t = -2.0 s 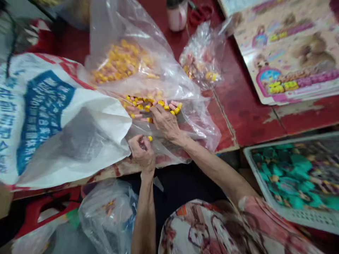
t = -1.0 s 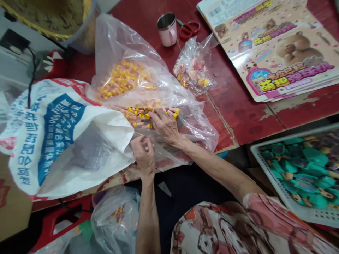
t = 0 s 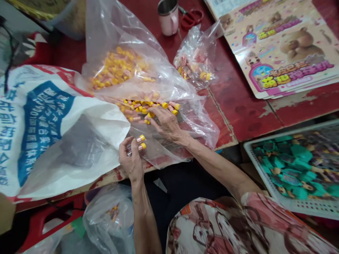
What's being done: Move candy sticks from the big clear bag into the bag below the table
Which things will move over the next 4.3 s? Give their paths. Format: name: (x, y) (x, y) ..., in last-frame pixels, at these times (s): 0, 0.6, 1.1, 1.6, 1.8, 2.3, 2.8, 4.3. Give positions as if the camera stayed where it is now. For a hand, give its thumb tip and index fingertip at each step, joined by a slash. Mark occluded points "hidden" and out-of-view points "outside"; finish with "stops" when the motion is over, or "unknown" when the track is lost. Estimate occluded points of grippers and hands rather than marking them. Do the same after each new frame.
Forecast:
bunch of pink candy sticks with yellow caps: (138, 144) (146, 142) (142, 143) (143, 153) (134, 159) (112, 158) (124, 159) (141, 153)
pink candy stick with yellow cap: (144, 121) (144, 121) (147, 116) (142, 139) hidden hidden hidden hidden
left hand: (136, 138)/(134, 137) (148, 135)/(144, 136) (142, 132)/(131, 126) (141, 145)/(140, 146) (134, 151)/(131, 150) (106, 153)/(103, 154) (128, 150)/(118, 142) (140, 147)/(136, 148)
right hand: (149, 117)/(144, 112) (147, 122)/(143, 120) (151, 116)/(139, 114) (142, 138)/(139, 137) (142, 134)/(138, 132) (143, 140)/(140, 142) (142, 143)/(138, 143) (140, 139)/(140, 140)

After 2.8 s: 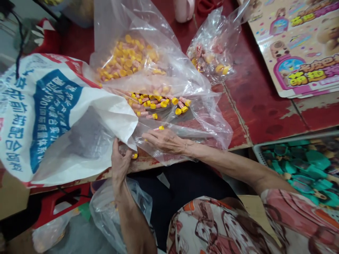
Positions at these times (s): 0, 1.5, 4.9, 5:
bunch of pink candy sticks with yellow caps: (129, 153) (146, 149) (145, 139) (142, 138)
left hand: (133, 145)/(124, 136) (146, 143)/(141, 144) (148, 130)/(145, 130) (146, 131)/(143, 131)
right hand: (148, 139)/(144, 138) (146, 134)/(146, 136) (160, 132)/(159, 132) (161, 130)/(159, 130)

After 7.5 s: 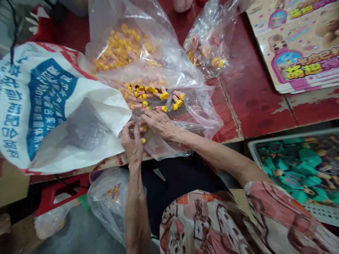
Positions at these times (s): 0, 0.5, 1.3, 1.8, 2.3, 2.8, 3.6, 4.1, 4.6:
bunch of pink candy sticks with yellow caps: (139, 134) (142, 133) (107, 144) (105, 134) (114, 154) (140, 141) (144, 136) (145, 130) (141, 130)
left hand: (136, 126)/(136, 124) (141, 127)/(142, 126) (90, 136)/(90, 138) (102, 124)/(93, 124) (107, 132)/(102, 135) (138, 128)/(133, 129) (142, 124)/(139, 125) (146, 118)/(143, 118) (141, 120)/(140, 122)
right hand: (145, 121)/(140, 120) (141, 118)/(140, 118) (142, 122)/(142, 121) (139, 127)/(141, 126) (142, 121)/(140, 121) (145, 124)/(136, 119) (144, 108)/(145, 107) (141, 107)/(144, 105) (147, 101)/(148, 98)

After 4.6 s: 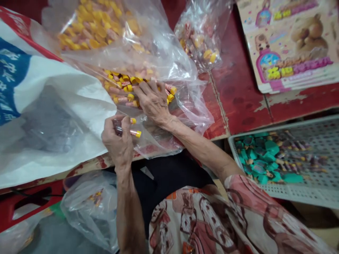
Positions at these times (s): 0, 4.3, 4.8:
bunch of pink candy sticks with yellow caps: (128, 128) (139, 129) (137, 128)
left hand: (128, 117)/(127, 119) (132, 122)/(133, 120) (129, 124)/(129, 124)

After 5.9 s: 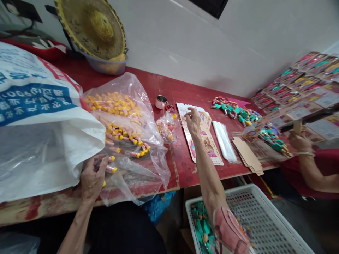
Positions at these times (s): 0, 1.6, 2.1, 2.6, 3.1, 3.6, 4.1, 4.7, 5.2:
bunch of pink candy sticks with yellow caps: (108, 168) (106, 168) (108, 166) (104, 167) (106, 166) (99, 164) (108, 162) (103, 161) (103, 162)
left hand: (107, 156)/(105, 157) (104, 156)/(104, 157) (110, 156)/(105, 156) (108, 154)/(103, 157) (108, 154)/(104, 158) (99, 151)/(99, 155) (110, 154)/(106, 154) (106, 157)/(102, 155) (110, 154)/(101, 146)
right hand: (187, 116)/(186, 108) (150, 150)/(143, 144) (144, 151)/(138, 145) (140, 154)/(136, 151) (186, 131)/(181, 125) (139, 144)/(133, 140) (141, 152)/(138, 152) (113, 158)/(107, 153) (113, 153)/(110, 149)

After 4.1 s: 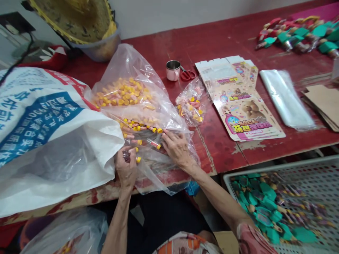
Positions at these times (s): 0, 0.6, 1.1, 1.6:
bunch of pink candy sticks with yellow caps: (133, 155) (129, 155) (130, 156) (133, 162)
left hand: (132, 147)/(130, 148) (129, 151)/(126, 149) (132, 148)/(122, 141) (131, 151)/(125, 151)
right hand: (163, 139)/(160, 139) (136, 150)/(130, 147) (136, 146)/(132, 142) (135, 145)/(132, 140)

